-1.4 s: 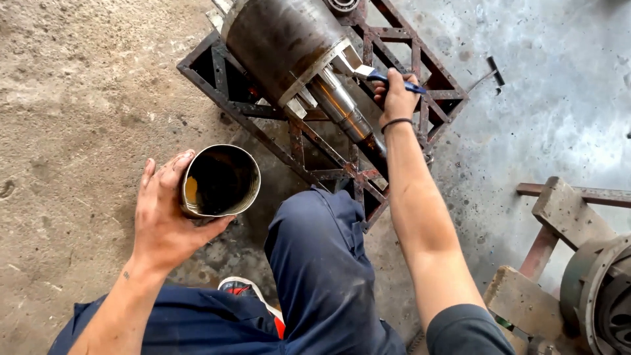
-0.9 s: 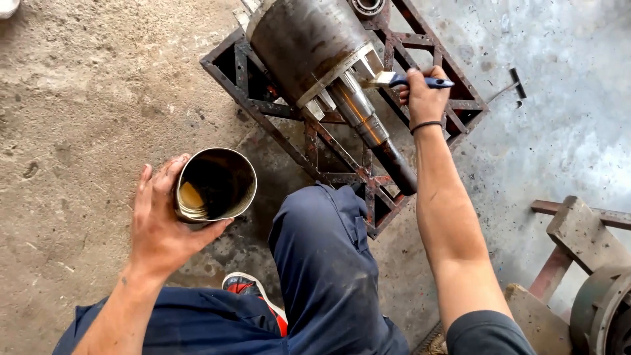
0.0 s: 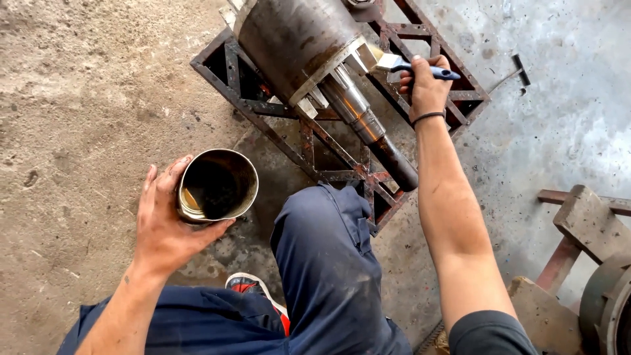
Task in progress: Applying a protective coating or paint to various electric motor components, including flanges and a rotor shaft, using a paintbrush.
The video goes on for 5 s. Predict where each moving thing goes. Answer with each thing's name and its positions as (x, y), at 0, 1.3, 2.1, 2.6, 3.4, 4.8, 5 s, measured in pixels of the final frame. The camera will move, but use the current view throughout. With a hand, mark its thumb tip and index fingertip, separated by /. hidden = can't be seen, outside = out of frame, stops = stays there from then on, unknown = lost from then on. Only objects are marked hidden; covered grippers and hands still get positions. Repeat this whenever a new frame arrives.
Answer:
open metal tin can: (218, 186) (193, 184) (198, 183) (196, 184) (230, 171) (268, 179) (264, 172)
blue-handled paintbrush: (406, 65) (337, 137) (337, 121) (335, 119) (348, 142) (301, 178) (297, 178)
left hand: (231, 220)/(185, 164) (208, 223)/(157, 163) (213, 223)/(167, 156) (209, 228)/(167, 157) (238, 212)/(203, 145) (264, 202)/(253, 150) (261, 197)/(246, 145)
right hand: (417, 55)/(423, 63) (329, 134)/(333, 131) (331, 120)/(335, 123) (329, 115)/(336, 124) (349, 139)/(349, 140) (279, 169)/(290, 172) (280, 173)/(288, 174)

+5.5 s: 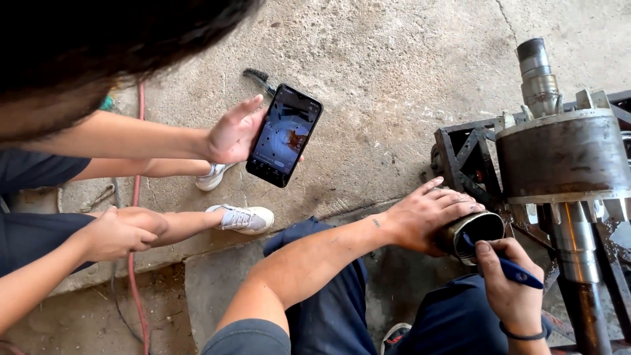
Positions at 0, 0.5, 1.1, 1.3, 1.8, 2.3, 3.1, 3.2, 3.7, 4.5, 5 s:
open metal tin can: (473, 237) (471, 220) (462, 198) (460, 198) (449, 193) (459, 199) (450, 197) stops
blue-handled paintbrush: (496, 260) (540, 255) (527, 240) (536, 244) (524, 245) (528, 251) (525, 250) (528, 249) (540, 246) (558, 250) (574, 260)
left hand: (452, 255)/(479, 209) (454, 249)/(476, 189) (450, 231)/(455, 169) (443, 231)/(451, 169) (434, 230)/(439, 164) (444, 234)/(450, 169) (435, 232)/(442, 168) (438, 231)/(444, 167) stops
right hand: (483, 245)/(484, 255) (568, 260)/(559, 262) (526, 245)/(528, 241) (531, 246)/(534, 244) (515, 253)/(518, 253) (521, 261)/(527, 266) (515, 261)/(523, 259) (520, 255)/(525, 260) (533, 254)/(541, 265) (552, 255)/(562, 270) (569, 256)/(581, 275)

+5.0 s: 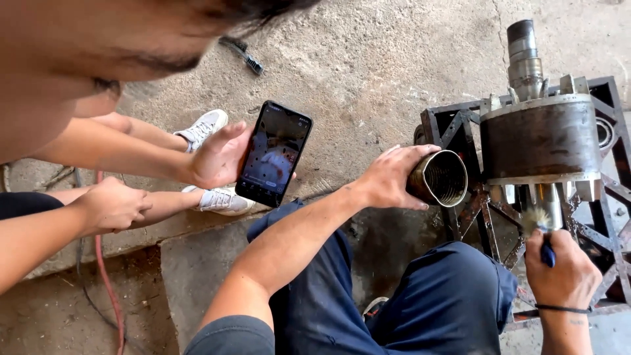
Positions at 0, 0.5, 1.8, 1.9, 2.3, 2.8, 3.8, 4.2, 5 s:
open metal tin can: (440, 178) (440, 181) (438, 191) (435, 191) (423, 193) (410, 190) (418, 182) (423, 199) (431, 190)
blue-handled paintbrush: (543, 237) (541, 228) (580, 203) (544, 201) (569, 198) (550, 221) (556, 248) (472, 216) (539, 251)
left hand: (424, 212)/(437, 151) (425, 213)/(437, 153) (421, 223)/(437, 163) (418, 222)/(433, 163) (406, 224)/(421, 165) (394, 222)/(407, 163) (401, 212)/(415, 156) (401, 213)/(437, 175) (408, 213)/(435, 163)
right hand: (539, 233)/(548, 250) (531, 238)/(540, 236) (579, 210)/(581, 214) (535, 210)/(541, 211) (558, 209)/(563, 214) (537, 233)/(542, 234) (558, 256)/(558, 255) (472, 219)/(470, 221) (568, 254)/(551, 254)

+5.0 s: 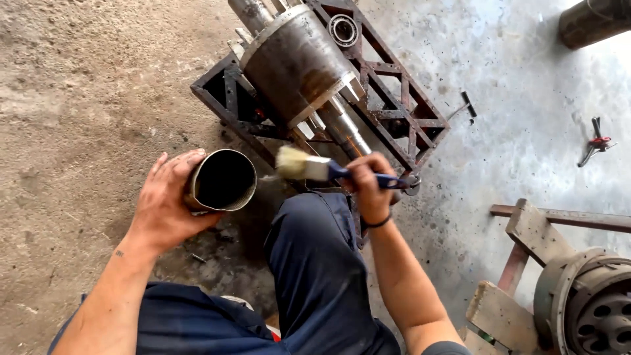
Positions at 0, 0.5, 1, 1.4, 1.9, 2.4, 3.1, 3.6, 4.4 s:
open metal tin can: (221, 181) (222, 183) (221, 186) (208, 191) (223, 187) (208, 198) (90, 199) (147, 175) (127, 181)
blue-handled paintbrush: (340, 172) (351, 132) (318, 160) (335, 147) (322, 155) (373, 108) (379, 105) (381, 105) (404, 98)
left hand: (220, 215)/(199, 156) (223, 218)/(200, 156) (226, 222)/(200, 158) (211, 227)/(187, 167) (223, 223)/(204, 161) (219, 239)/(179, 175) (142, 245)/(116, 224) (193, 211)/(115, 157) (137, 243)/(93, 125)
right hand: (357, 162)/(349, 168) (363, 129)/(359, 137) (312, 153)/(313, 148) (348, 143)/(334, 146) (315, 159)/(313, 157) (386, 102)/(380, 111) (383, 98)/(384, 105) (384, 99)/(382, 106) (409, 97)/(404, 105)

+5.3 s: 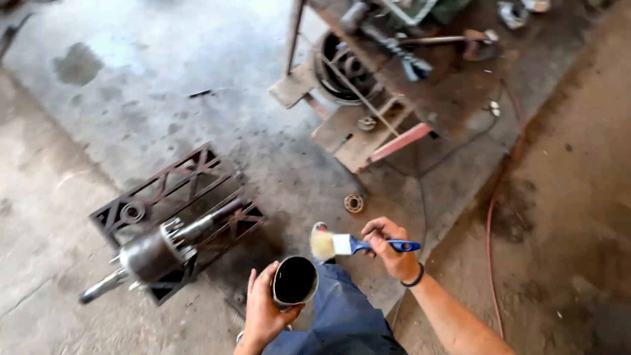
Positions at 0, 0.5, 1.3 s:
open metal tin can: (295, 282) (441, 185) (468, 91)
blue-handled paintbrush: (363, 246) (463, 193) (477, 72)
left hand: (301, 306)/(275, 266) (440, 210)/(434, 166) (475, 113)/(451, 74)
right hand: (371, 236)/(364, 234) (536, 204)/(511, 185) (501, 193)/(496, 192)

